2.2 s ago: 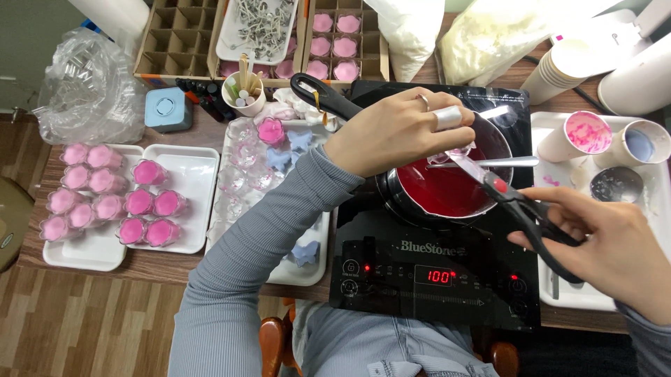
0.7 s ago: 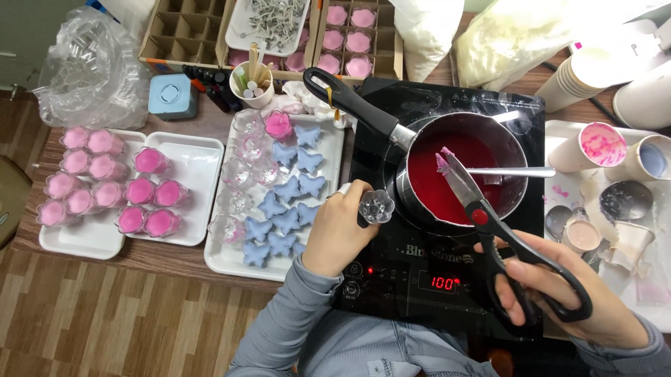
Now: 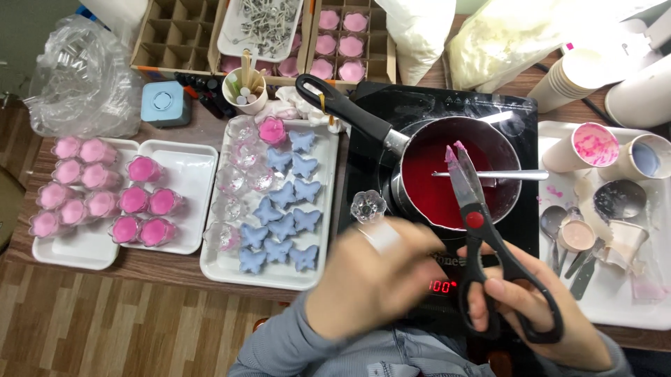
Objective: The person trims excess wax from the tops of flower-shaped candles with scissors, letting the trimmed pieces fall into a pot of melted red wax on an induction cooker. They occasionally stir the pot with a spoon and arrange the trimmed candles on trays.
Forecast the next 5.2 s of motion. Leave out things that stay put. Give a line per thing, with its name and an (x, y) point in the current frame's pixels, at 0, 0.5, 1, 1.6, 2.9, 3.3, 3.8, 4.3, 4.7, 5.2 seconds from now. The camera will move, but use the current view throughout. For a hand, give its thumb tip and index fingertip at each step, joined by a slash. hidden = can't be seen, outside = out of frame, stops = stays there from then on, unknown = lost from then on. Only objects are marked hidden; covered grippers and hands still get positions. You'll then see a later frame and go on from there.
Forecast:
black-handled scissors with red pivot: (475, 222) (477, 213) (462, 198) (426, 176) (424, 164) (426, 169) (419, 167) (419, 172) stops
long metal spoon: (501, 174) (501, 174) (501, 174) (494, 177) (486, 216) (490, 231) (529, 202) (544, 209) (547, 209) (558, 207)
left hand: (440, 277)/(437, 241) (485, 308)/(479, 273) (450, 280)/(470, 255) (357, 184)/(351, 171) (373, 209)/(354, 160) (378, 212)/(345, 146) (379, 213)/(335, 145) (380, 213)/(334, 154) (372, 207)/(339, 159) (369, 208)/(336, 160)
right hand: (490, 282)/(463, 252) (493, 270)/(446, 238) (454, 283)/(443, 231) (531, 172)/(538, 173) (516, 218)/(506, 210) (484, 236)/(489, 221) (601, 227)/(601, 226) (636, 257)/(624, 240) (633, 253)/(608, 243) (645, 247)/(613, 241)

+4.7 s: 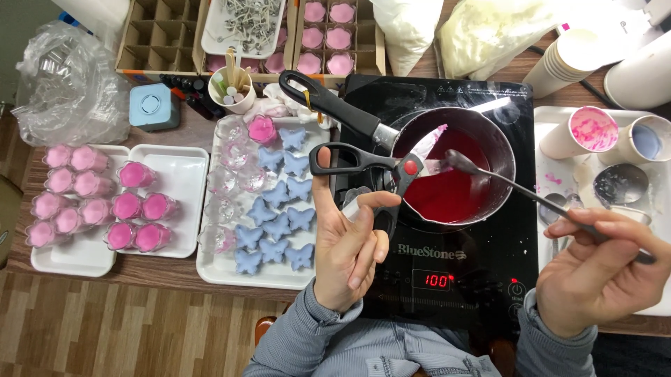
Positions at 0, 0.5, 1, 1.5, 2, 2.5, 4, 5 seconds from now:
black-handled scissors with red pivot: (407, 169) (404, 170) (401, 169) (406, 179) (408, 185) (406, 184) (424, 196) (431, 202)
long metal spoon: (537, 198) (549, 195) (555, 193) (541, 188) (542, 187) (543, 178) (564, 173) (522, 144)
left hand: (357, 203)/(323, 155) (354, 204)/(320, 156) (351, 206)/(315, 155) (355, 210)/(325, 156) (354, 213)/(326, 157) (353, 212)/(324, 156) (409, 275)/(450, 264) (426, 276)/(439, 280)
right hand: (625, 240)/(601, 230) (638, 233)/(606, 227) (657, 237)/(618, 227) (637, 219)/(608, 213) (637, 218)/(604, 213) (628, 211)/(604, 201) (661, 227)/(628, 208) (607, 144)/(581, 151)

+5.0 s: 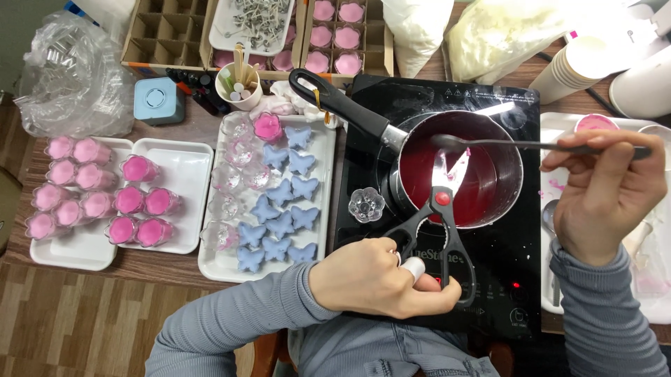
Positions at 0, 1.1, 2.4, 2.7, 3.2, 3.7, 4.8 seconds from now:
black-handled scissors with red pivot: (441, 202) (438, 204) (439, 201) (438, 202) (436, 209) (418, 201) (412, 189)
long metal spoon: (535, 146) (549, 147) (551, 148) (558, 140) (577, 118) (560, 141) (556, 157)
left hand: (436, 275)/(448, 280) (428, 280)/(446, 285) (428, 279)/(445, 282) (426, 279)/(442, 283) (413, 282)/(432, 290) (366, 262)/(381, 258) (364, 244)/(371, 237)
right hand: (617, 148)/(590, 155) (645, 151)/(609, 155) (650, 146)/(612, 155) (658, 136)/(618, 147) outside/(643, 124) (659, 131)/(623, 147) (651, 151)/(616, 162)

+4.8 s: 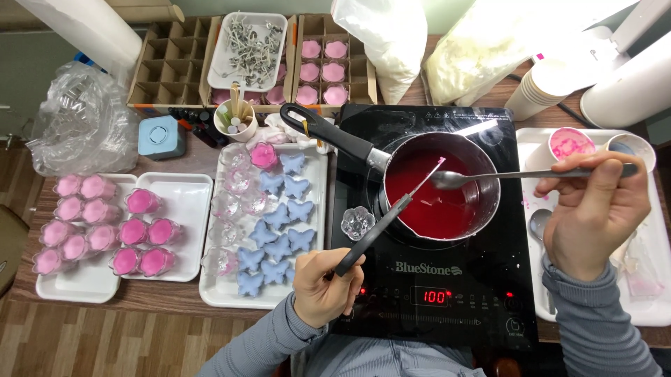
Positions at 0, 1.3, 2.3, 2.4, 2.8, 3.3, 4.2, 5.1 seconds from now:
black-handled scissors with red pivot: (396, 208) (409, 223) (392, 197) (392, 196) (388, 196) stops
long metal spoon: (528, 174) (541, 173) (547, 172) (541, 171) (544, 171) (544, 171) (540, 174) (521, 177)
left hand: (354, 263)/(361, 256) (405, 297)/(424, 303) (321, 216)/(332, 203) (318, 209)/(328, 197) (310, 208)/(323, 198) (313, 205)/(325, 193) (305, 201)/(318, 190) (310, 198)/(325, 187)
right hand: (609, 165)/(581, 176) (628, 176)/(601, 176) (643, 190)/(609, 186) (642, 188)/(603, 185) (641, 187)/(606, 183) (628, 178)/(597, 178) (618, 188)/(595, 183) (569, 182)/(563, 180)

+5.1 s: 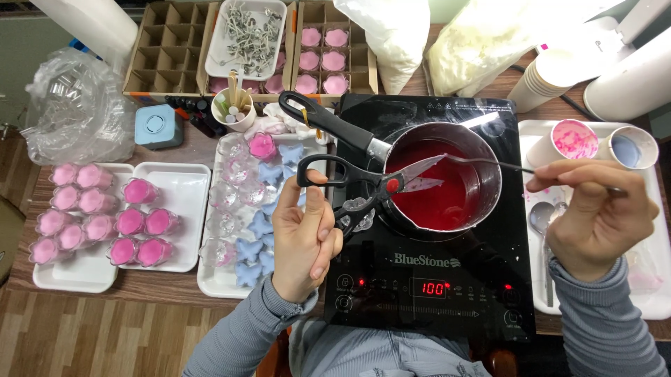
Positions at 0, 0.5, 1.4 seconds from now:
left hand: (309, 190)/(325, 179) (318, 190)/(332, 180) (332, 203)/(347, 193)
right hand: (579, 177)/(572, 174) (597, 178)/(583, 175) (609, 186)/(594, 183)

